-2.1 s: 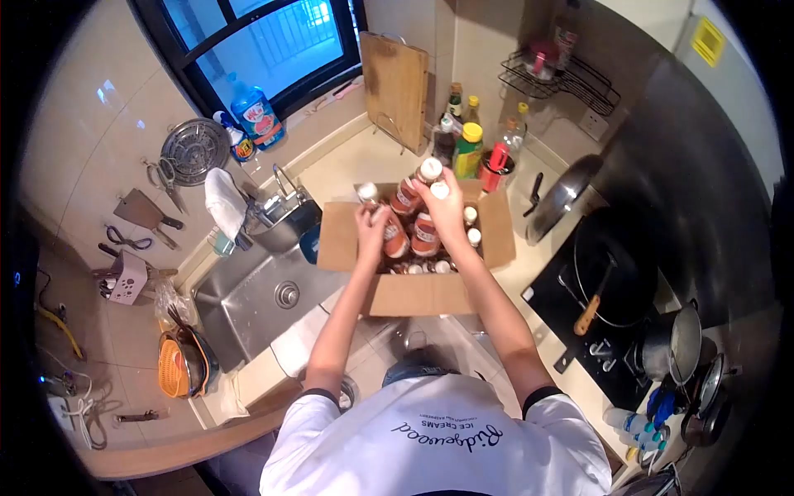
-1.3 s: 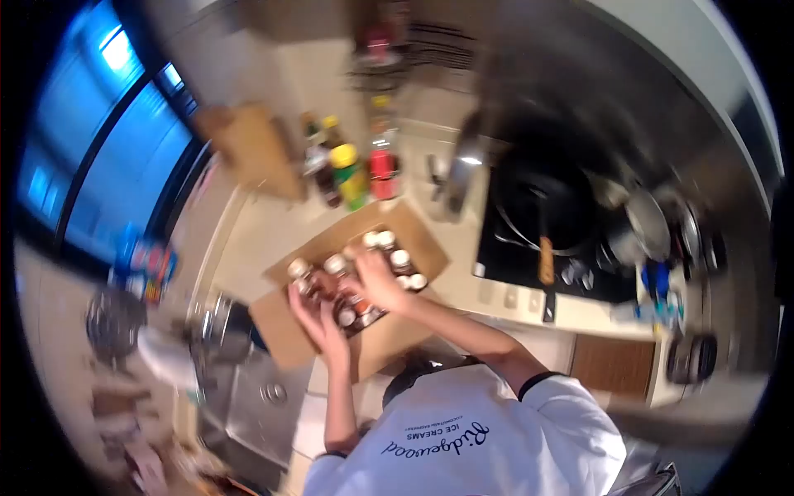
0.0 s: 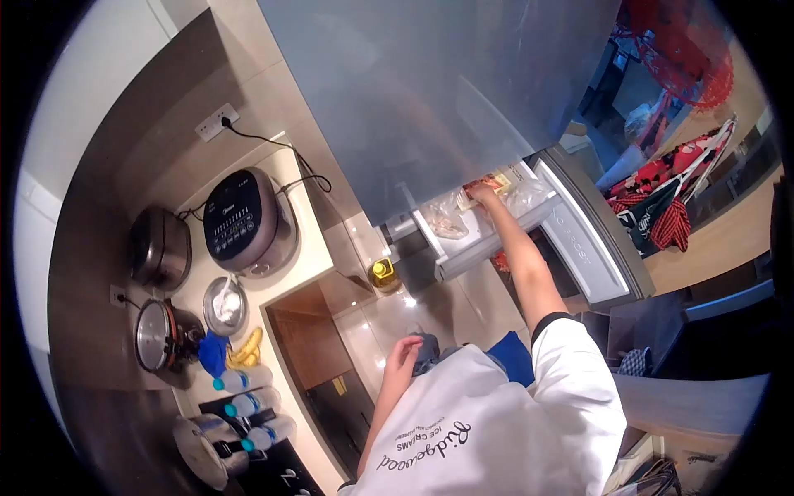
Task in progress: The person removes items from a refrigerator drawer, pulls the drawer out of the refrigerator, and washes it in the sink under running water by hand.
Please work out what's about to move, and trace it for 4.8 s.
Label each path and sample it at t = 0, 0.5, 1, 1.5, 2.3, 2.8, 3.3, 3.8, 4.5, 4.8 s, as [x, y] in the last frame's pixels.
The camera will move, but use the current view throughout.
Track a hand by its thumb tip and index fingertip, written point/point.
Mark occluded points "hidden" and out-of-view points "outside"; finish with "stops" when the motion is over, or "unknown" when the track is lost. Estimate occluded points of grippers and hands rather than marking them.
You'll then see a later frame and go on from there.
crinkled clear bag of white frozen food: [444, 222] [444, 222] [457, 224] [461, 223] [416, 286] [361, 437] [305, 495] [315, 495] stops
plastic bag of tan frozen food: [465, 209] [474, 201] [481, 195] [495, 190] [535, 185] [409, 341] [292, 473] [263, 475] [278, 475] [278, 475]
left hand: [416, 348]/[419, 341] [426, 275]/[428, 268] [447, 249]/[444, 237] [452, 230]/[443, 219] [393, 298]/[370, 283] [359, 453]/[335, 457] outside outside [351, 440]/[347, 435] [377, 362]/[376, 355]
right hand: [461, 194]/[464, 195] [442, 195]/[443, 188] [480, 209]/[472, 196] [502, 199]/[493, 188] [560, 158]/[537, 155] [422, 328]/[401, 326] [292, 468]/[282, 468] [270, 482]/[262, 478] [351, 427]/[339, 412] [452, 251]/[442, 246]

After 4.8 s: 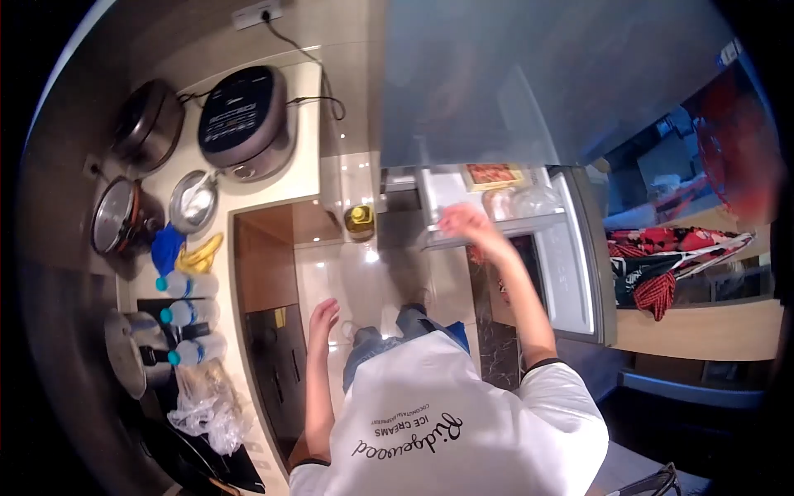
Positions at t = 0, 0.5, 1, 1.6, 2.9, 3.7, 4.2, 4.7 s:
plastic bag of pink frozen meat: [515, 202] [507, 208] [495, 196] [323, 306] [240, 366] stops
left hand: [331, 308]/[332, 301] [439, 250]/[441, 240] [443, 242]/[441, 230] [323, 318]/[333, 305] [236, 383]/[236, 373] [235, 384]/[235, 369] [249, 391]/[252, 374] [285, 380]/[293, 369]
right hand: [455, 223]/[445, 214] [520, 205]/[519, 200] [518, 187]/[510, 179] [332, 302]/[323, 295] [366, 314]/[364, 315] [480, 161]/[475, 166] [488, 149]/[475, 152] [489, 172]/[482, 179]

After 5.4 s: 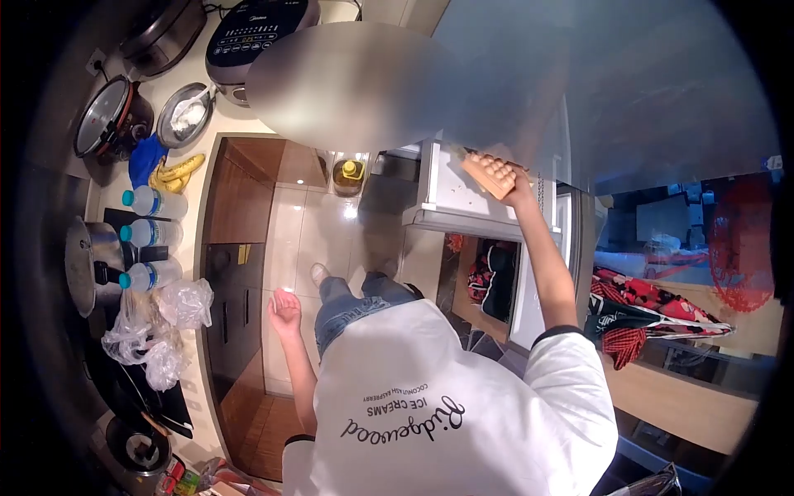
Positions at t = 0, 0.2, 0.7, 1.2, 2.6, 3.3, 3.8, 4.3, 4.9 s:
frozen pizza box: [490, 171] [470, 173] [403, 254] [256, 316] [194, 403] stops
peach ice ball tray with lid: [490, 175] [504, 192] [461, 258] [364, 205] [241, 352] [274, 371] [253, 351] [287, 327] [222, 410]
left hand: [268, 300]/[271, 293] [294, 269]/[301, 261] [389, 234]/[388, 215] [236, 339]/[244, 326] [174, 314]/[182, 272] [290, 253]/[314, 245] [266, 239]/[284, 243] [284, 302]/[290, 273] [226, 427]/[216, 415]
right hand: [511, 160]/[498, 158] [522, 179]/[510, 179] [484, 254]/[467, 238] [436, 209]/[437, 177] [288, 322]/[276, 342] [334, 260]/[357, 246] [331, 264]/[353, 231] [275, 247]/[265, 233] [317, 262]/[317, 256]

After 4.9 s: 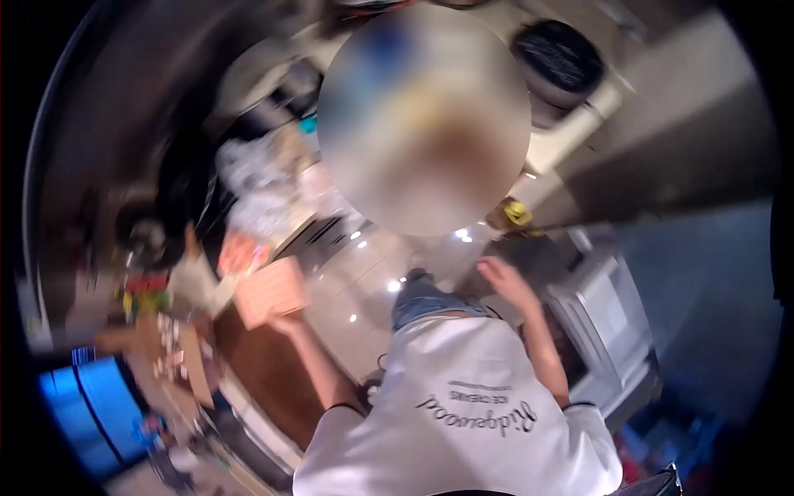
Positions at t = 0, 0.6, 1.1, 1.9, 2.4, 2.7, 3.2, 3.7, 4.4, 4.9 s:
peach ice ball tray with lid: [270, 293] [243, 263] [241, 259] [241, 259] [241, 259] [241, 259] [241, 259] [241, 259] [241, 259] hidden
white plastic freezer drawer: [600, 316] [644, 343] [666, 400] [549, 482] outside outside outside outside outside outside
grey freezer door: [620, 399] [620, 399] [620, 399] [620, 399] [580, 483] [554, 478] [556, 422] hidden hidden hidden
left hand: [266, 310]/[262, 292] [279, 255]/[284, 254] [450, 260]/[453, 266] [634, 349]/[630, 351] [550, 472]/[560, 468] [546, 463]/[557, 459] [465, 418]/[464, 416] outside outside outside
right hand: [483, 268]/[481, 262] [595, 355]/[595, 348] [593, 383]/[592, 381] [431, 457]/[429, 444] [290, 429]/[300, 423] [250, 428]/[259, 426] [244, 450]/[252, 448] [247, 452]/[252, 455] [235, 466]/[246, 476] [239, 492]/[253, 495]

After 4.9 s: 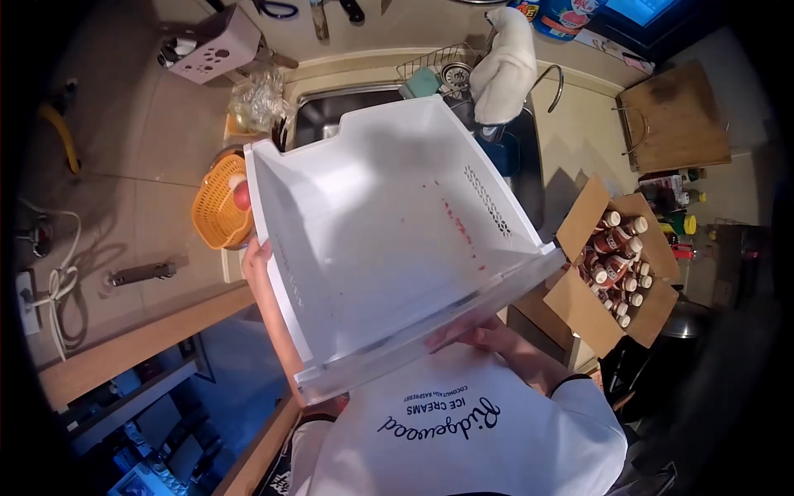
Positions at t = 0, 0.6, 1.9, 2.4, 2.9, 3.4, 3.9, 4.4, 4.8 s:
white plastic freezer drawer: [391, 242] [368, 270] [391, 262] [389, 264] [387, 258] [380, 166] [358, 188] [353, 202] [351, 194]
left hand: [262, 236]/[272, 224] [281, 261]/[295, 258] [292, 269]/[299, 270] [297, 285]/[306, 275] [296, 274]/[300, 276] [316, 241]/[332, 232] [328, 261]/[334, 249] [312, 275]/[319, 255] [310, 269]/[321, 242]
right hand: [482, 329]/[449, 334] [474, 364]/[447, 360] [342, 218]/[320, 231] [431, 102]/[447, 112] [415, 90]/[422, 92] [368, 22]/[391, 38] [313, 65]/[331, 57] [399, 216]/[408, 175] [425, 192]/[435, 153]

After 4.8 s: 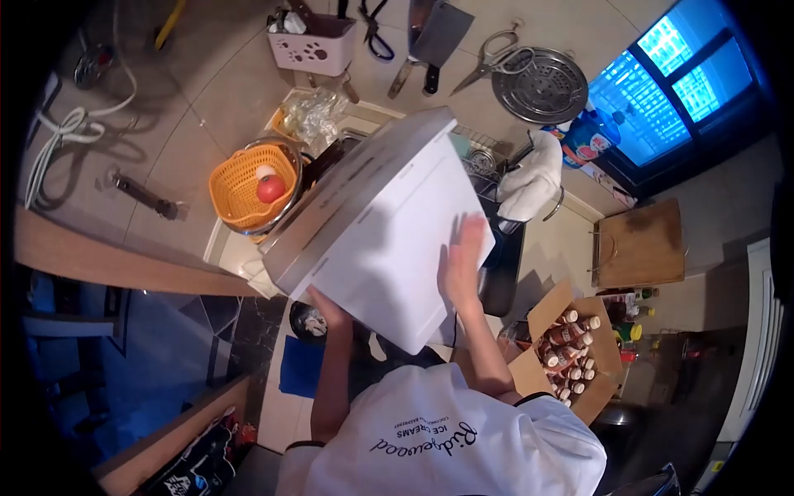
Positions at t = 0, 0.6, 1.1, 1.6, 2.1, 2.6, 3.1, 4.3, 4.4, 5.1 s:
white plastic freezer drawer: [382, 229] [367, 234] [433, 283] [440, 314] [434, 289] [429, 282] stops
bunch of dark chopsticks: [325, 159] [325, 159] [325, 159] [325, 159] [325, 159] [325, 159] [329, 158] outside outside [309, 2]
left hand: [308, 282]/[324, 263] [308, 290]/[322, 273] [316, 280]/[334, 269] [334, 280]/[356, 271] [352, 269]/[364, 245] [357, 286]/[371, 244] [336, 170]/[323, 137] outside outside outside
right hand: [451, 248]/[468, 220] [444, 185]/[442, 180] [563, 321]/[549, 295] [524, 343]/[505, 326] [508, 322]/[490, 312] [515, 326]/[494, 317] [486, 337]/[494, 316] [483, 343]/[490, 316] [483, 342]/[492, 316] [486, 339]/[496, 312]

